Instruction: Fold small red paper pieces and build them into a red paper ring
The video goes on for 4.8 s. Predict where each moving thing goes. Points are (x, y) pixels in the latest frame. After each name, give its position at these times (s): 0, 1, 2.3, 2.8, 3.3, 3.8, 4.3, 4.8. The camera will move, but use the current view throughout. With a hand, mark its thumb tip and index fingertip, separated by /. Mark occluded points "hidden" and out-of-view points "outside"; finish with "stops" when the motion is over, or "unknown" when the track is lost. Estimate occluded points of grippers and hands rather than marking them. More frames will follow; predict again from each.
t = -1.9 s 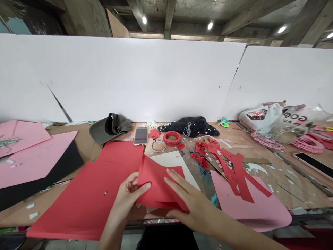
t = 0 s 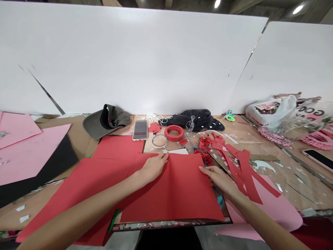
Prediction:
red paper sheet: (172, 189) (174, 189) (177, 179) (177, 179) (188, 181) (192, 180) (196, 177) (151, 182)
red paper half sheet: hidden hidden hidden hidden hidden hidden (150, 180) (121, 190)
left hand: (165, 161)/(168, 153) (160, 163)/(168, 154) (169, 165)/(170, 155) (167, 170)/(170, 159) (167, 170)/(170, 159) (168, 175)/(170, 163) (149, 161)/(150, 151) (131, 164)/(135, 156)
right hand: (198, 166)/(203, 178) (199, 170)/(206, 183) (201, 175)/(199, 182) (202, 180)/(203, 187) (203, 184)/(200, 190) (204, 198)/(204, 198) (209, 198)/(205, 195) (163, 191)/(167, 178)

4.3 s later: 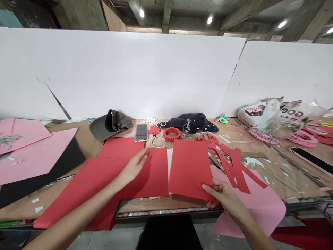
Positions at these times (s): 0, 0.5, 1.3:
red paper sheet: (190, 169) (151, 175) (161, 166)
red paper half sheet: (151, 174) (125, 183) hidden
left hand: (149, 157)/(150, 149) (134, 160)/(137, 154) (151, 154)/(153, 152)
right hand: (201, 185)/(199, 185) (162, 181)/(166, 173) (176, 162)/(181, 149)

